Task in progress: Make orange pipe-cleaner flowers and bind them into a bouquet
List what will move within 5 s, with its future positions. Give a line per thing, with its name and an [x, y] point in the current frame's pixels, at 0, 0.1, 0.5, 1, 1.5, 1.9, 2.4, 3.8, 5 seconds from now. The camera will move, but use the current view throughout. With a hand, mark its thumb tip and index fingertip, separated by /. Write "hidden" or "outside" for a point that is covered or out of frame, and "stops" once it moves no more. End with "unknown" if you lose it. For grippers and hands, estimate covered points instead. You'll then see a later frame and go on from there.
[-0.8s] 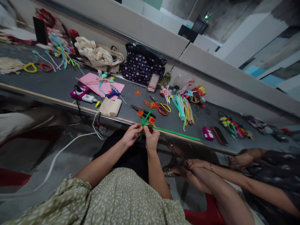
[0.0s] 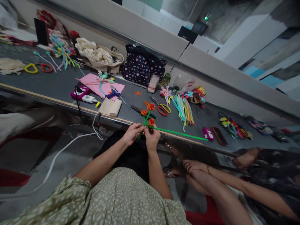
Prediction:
long green pipe cleaner: [176, 133] [183, 145] [174, 156] [169, 160] [176, 138] [169, 129] [177, 135] [176, 138] [178, 154]

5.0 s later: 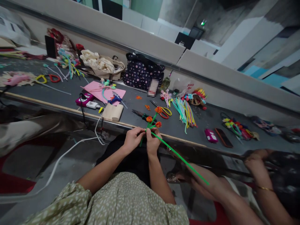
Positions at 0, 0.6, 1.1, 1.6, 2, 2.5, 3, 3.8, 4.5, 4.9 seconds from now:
bunch of orange pipe-cleaner flowers: [151, 124] [153, 122] [150, 119] [150, 119] [144, 122] [143, 122] [145, 121] [144, 124] [141, 126] [142, 121]
long green pipe cleaner: [179, 156] [184, 142] [177, 137] [178, 140] [180, 135] [168, 128] [171, 130] [171, 129] [156, 126] [178, 130]
left hand: [145, 133]/[148, 132] [144, 132]/[145, 129] [148, 127]/[147, 127] [148, 128]/[147, 128] [145, 127]/[143, 127] [145, 127]/[142, 128] [147, 130]/[146, 127] [145, 129]/[144, 128] [144, 131]/[142, 130] [147, 130]/[145, 130]
right hand: [149, 129]/[149, 132] [152, 126]/[152, 128] [150, 125]/[149, 126] [150, 126]/[150, 126] [147, 128]/[147, 129] [148, 128]/[146, 129] [149, 128]/[147, 129] [147, 128]/[146, 129] [145, 129]/[143, 131] [150, 131]/[149, 131]

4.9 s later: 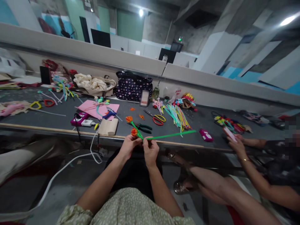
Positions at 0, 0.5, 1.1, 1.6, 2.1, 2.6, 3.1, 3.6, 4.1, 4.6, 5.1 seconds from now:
bunch of orange pipe-cleaner flowers: [136, 131] [137, 129] [138, 131] [143, 131] [139, 133] [141, 132] [142, 133] [137, 133] [142, 136] [145, 137] [145, 138]
long green pipe cleaner: [171, 135] [147, 180] [176, 145] [178, 156] [170, 152] [180, 153] [178, 167] [158, 173] [162, 182] [171, 181] [165, 183]
left hand: [143, 140]/[141, 140] [144, 138]/[142, 140] [144, 139]/[141, 141] [143, 140]/[143, 141] [144, 141]/[142, 142] [144, 140]/[141, 140] [143, 140]/[141, 141] [141, 139]/[140, 139] [143, 142]/[140, 144] [145, 143]/[141, 146] [144, 143]/[143, 143]

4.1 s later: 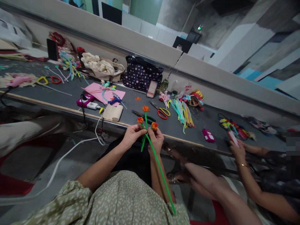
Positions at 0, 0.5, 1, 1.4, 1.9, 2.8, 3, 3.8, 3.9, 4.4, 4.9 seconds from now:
bunch of orange pipe-cleaner flowers: [146, 126] [149, 127] [150, 128] [146, 125] [145, 123] [146, 123] [146, 122] [143, 121] [143, 120] [143, 123] [145, 123]
long green pipe cleaner: [161, 171] [169, 172] [163, 172] [164, 161] [173, 144] [176, 141] [178, 150] [162, 173] [168, 173] [166, 136] [166, 136]

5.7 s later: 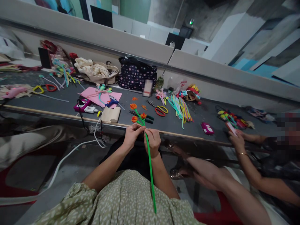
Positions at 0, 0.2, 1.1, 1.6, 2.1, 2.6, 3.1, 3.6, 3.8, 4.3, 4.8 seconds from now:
bunch of orange pipe-cleaner flowers: [139, 119] [138, 119] [142, 123] [143, 122] [139, 120] [139, 120] [139, 120] [144, 121] stops
long green pipe cleaner: [151, 172] [162, 168] [155, 130] [160, 126] [176, 160] [153, 171] [167, 131] [168, 132] [173, 137] [173, 145] [175, 146]
left hand: [145, 128]/[143, 131] [144, 128]/[143, 131] [143, 131]/[140, 133] [143, 131]/[141, 133] [146, 129]/[144, 131] [145, 128]/[143, 131] [145, 128]/[144, 130] [145, 128]/[143, 130] [145, 127]/[144, 127] [145, 126]/[144, 127] [145, 125]/[144, 123]

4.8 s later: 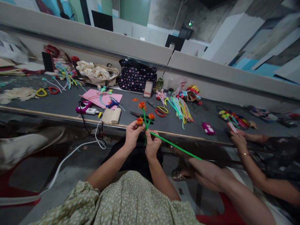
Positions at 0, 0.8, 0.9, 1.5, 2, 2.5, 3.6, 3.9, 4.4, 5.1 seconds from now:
bunch of orange pipe-cleaner flowers: [145, 121] [149, 121] [148, 120] [151, 120] [152, 120] [149, 121] stops
long green pipe cleaner: [175, 146] [174, 147] [174, 146] [175, 146] [175, 146] [177, 144] [173, 134] [172, 134] [173, 137] [173, 138]
left hand: [145, 126]/[144, 124] [148, 126]/[146, 124] [149, 126]/[146, 123] [151, 126]/[148, 123] [152, 126]/[150, 123] [149, 128]/[147, 128] [148, 128]/[146, 127] stops

